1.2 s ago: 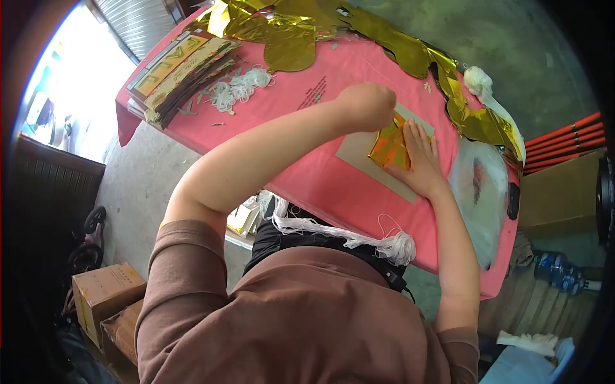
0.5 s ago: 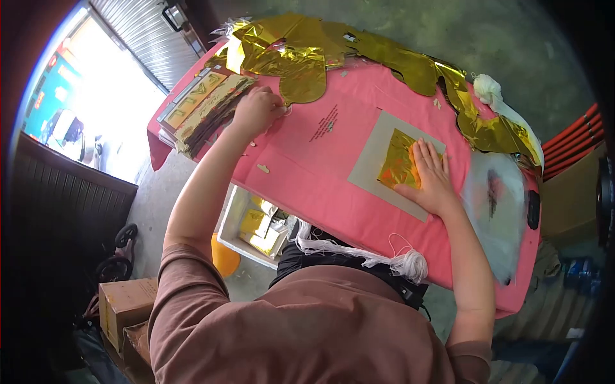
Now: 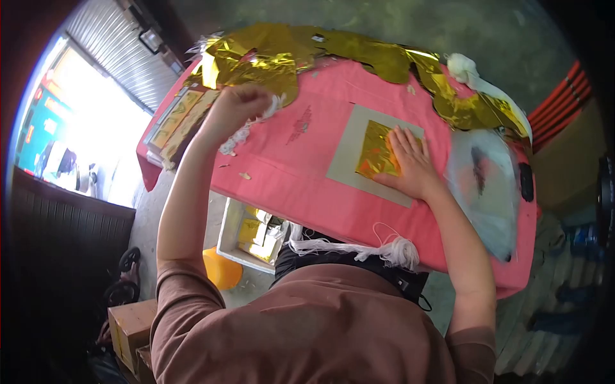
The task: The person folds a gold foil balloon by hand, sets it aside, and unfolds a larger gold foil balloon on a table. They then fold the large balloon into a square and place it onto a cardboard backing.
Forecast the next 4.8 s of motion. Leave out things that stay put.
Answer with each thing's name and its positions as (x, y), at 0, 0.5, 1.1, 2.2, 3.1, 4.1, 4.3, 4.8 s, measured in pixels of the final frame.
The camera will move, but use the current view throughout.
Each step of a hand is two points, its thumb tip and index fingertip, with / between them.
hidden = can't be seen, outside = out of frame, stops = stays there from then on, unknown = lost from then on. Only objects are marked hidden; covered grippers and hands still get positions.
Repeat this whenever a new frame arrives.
clear plastic bag with red print: (299, 126) (299, 126) (299, 126) (299, 126) (297, 126) (315, 126) (320, 128) (320, 132)
left hand: (270, 103)/(273, 103) (359, 173)/(358, 167) (363, 144)/(361, 142) (359, 164)/(367, 141) (339, 134)/(332, 131) (351, 149)/(347, 146) (359, 154)/(354, 149) (365, 158)/(362, 150)

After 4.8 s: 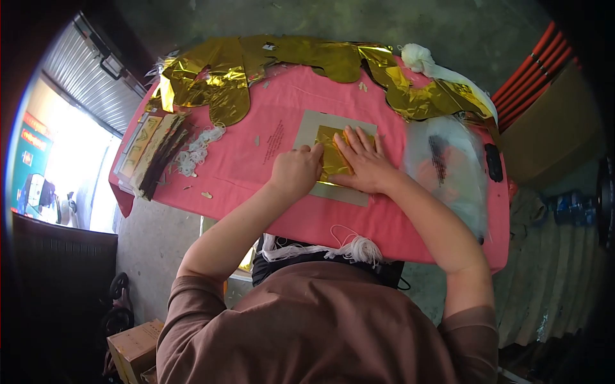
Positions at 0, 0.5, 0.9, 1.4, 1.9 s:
folded gold foil balloon: (340, 156) (343, 158) (337, 156) (332, 156) (327, 157)
grey cardboard backing sheet: (334, 157) (332, 157) (329, 156) (322, 156) (315, 156)
left hand: (317, 163)/(314, 155) (315, 161)/(316, 149) (322, 166)/(318, 153) (325, 160)/(325, 126) (331, 172)/(337, 137)

